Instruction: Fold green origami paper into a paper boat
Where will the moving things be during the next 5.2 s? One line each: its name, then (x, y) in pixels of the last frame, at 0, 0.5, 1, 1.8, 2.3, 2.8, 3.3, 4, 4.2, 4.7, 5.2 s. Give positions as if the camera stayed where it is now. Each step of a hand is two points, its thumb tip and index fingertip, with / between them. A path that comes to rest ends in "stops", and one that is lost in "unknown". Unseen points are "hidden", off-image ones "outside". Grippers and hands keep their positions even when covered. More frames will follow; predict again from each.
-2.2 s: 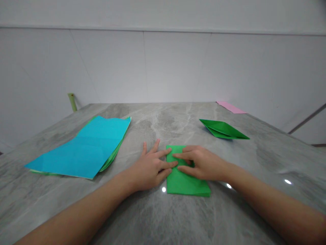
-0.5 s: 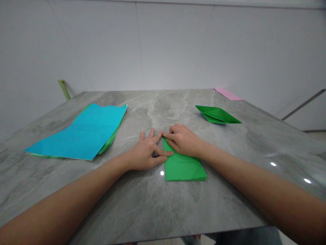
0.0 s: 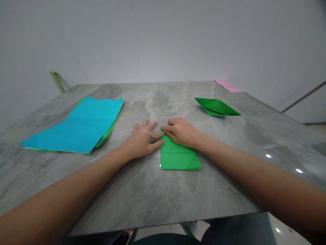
folded light green origami paper: (179, 150) (178, 150) (176, 152) (177, 151) (176, 150) (177, 148) (177, 146) (176, 146) (174, 144) stops
left hand: (163, 143)/(164, 135) (163, 141)/(164, 132) (167, 142)/(165, 127) (167, 143)/(165, 128) unknown
right hand: (164, 132)/(163, 133) (167, 134)/(173, 140) (175, 138)/(177, 143) (194, 156)/(202, 155) (202, 162)/(211, 160) (176, 148)/(188, 150) (172, 142)/(180, 142) (189, 139)/(191, 137) (174, 132)/(178, 133) (168, 141)/(175, 141) (169, 137)/(174, 123)

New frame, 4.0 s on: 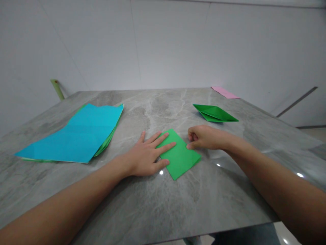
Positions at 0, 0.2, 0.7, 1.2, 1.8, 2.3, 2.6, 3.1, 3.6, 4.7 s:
folded light green origami paper: (177, 153) (174, 151) (172, 150) (173, 151) (169, 138) (173, 150) (171, 158) (176, 149) (175, 149) (172, 148)
left hand: (170, 163)/(176, 144) (166, 159)/(165, 133) (157, 145)/(156, 134) (159, 151)/(163, 139) (157, 135)/(158, 135) (151, 149)/(163, 151) (164, 156)/(171, 149) (171, 150)/(172, 137) (171, 145)/(173, 139) (169, 142)/(172, 132)
right hand: (189, 146)/(191, 143) (174, 139)/(178, 140) (169, 148)/(175, 148) (169, 144)/(174, 130) (171, 136)/(169, 126) (180, 122)/(179, 118) (176, 134)/(171, 126) (173, 131)/(174, 125) (176, 129)/(175, 127) (173, 142)/(173, 131)

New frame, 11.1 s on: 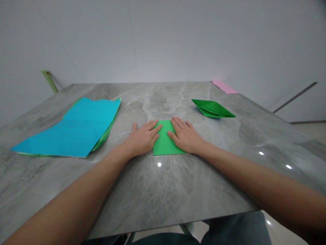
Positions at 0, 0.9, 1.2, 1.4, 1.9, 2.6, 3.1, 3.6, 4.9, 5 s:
left hand: (160, 136)/(163, 127) (160, 134)/(162, 125) (160, 139)/(163, 127) (161, 153)/(165, 131) (162, 166)/(173, 137) (164, 156)/(169, 139) (163, 160)/(170, 144) (163, 163)/(174, 141) (171, 166)/(170, 128) (171, 165)/(170, 127)
right hand: (169, 132)/(171, 120) (163, 153)/(160, 152) (176, 148)/(166, 151) (176, 149)/(170, 150) (171, 145)/(176, 147) (170, 141)/(181, 144) (173, 140)/(184, 143) (170, 139)/(173, 141) (169, 139)/(175, 141) (169, 139)/(176, 141)

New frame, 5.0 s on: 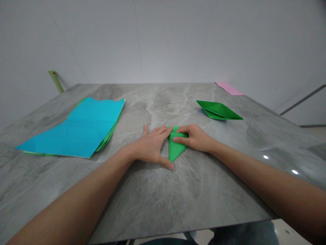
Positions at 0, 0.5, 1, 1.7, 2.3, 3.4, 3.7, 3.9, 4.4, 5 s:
left hand: (176, 168)/(174, 129) (174, 165)/(175, 128) (175, 165)/(173, 122) (174, 162)/(173, 128) (175, 159)/(173, 128) (177, 164)/(174, 133) (178, 162)/(174, 133) (178, 163)/(173, 133) (179, 161)/(173, 133) (179, 158)/(171, 133)
right hand: (173, 140)/(180, 143) (175, 139)/(181, 142) (175, 137)/(182, 141) (176, 138)/(181, 142) (176, 138)/(181, 141) (177, 137)/(179, 140) (200, 164)/(188, 154) unknown

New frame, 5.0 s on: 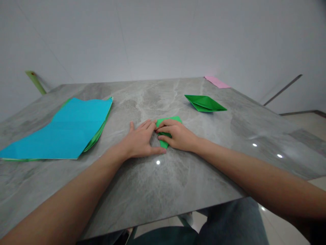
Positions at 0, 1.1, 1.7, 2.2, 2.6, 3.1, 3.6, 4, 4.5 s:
right hand: (159, 138)/(155, 137) (166, 127)/(165, 128) (166, 127)/(165, 129) (131, 150)/(132, 150) unknown

